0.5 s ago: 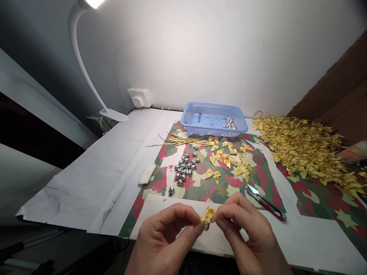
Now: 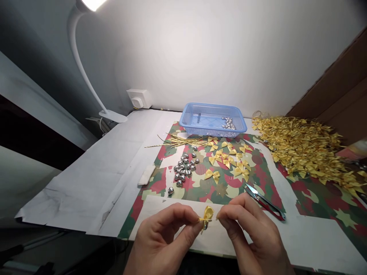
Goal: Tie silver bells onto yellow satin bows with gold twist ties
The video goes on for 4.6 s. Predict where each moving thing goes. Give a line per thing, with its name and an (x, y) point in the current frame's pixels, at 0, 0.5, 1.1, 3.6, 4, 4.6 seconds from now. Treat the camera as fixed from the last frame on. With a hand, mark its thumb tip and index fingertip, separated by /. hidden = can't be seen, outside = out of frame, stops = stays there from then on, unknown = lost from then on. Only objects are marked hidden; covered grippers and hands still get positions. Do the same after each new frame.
yellow satin bow with silver bell and gold tie: (207, 217) (207, 218) (210, 223) (200, 211) (206, 220) (210, 225)
left hand: (204, 220)/(199, 228) (204, 221)/(200, 227) (205, 226)/(203, 233) (202, 215)/(199, 218) (207, 224)/(205, 225) (211, 232)/(212, 224)
right hand: (227, 215)/(222, 226) (227, 216)/(221, 229) (215, 221)/(216, 239) unknown

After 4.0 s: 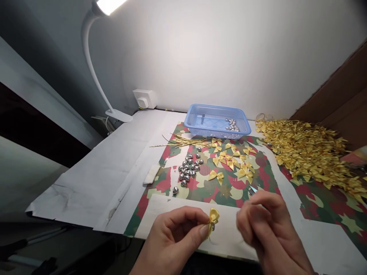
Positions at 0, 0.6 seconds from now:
left hand: (213, 223)/(211, 223) (218, 230)/(218, 223)

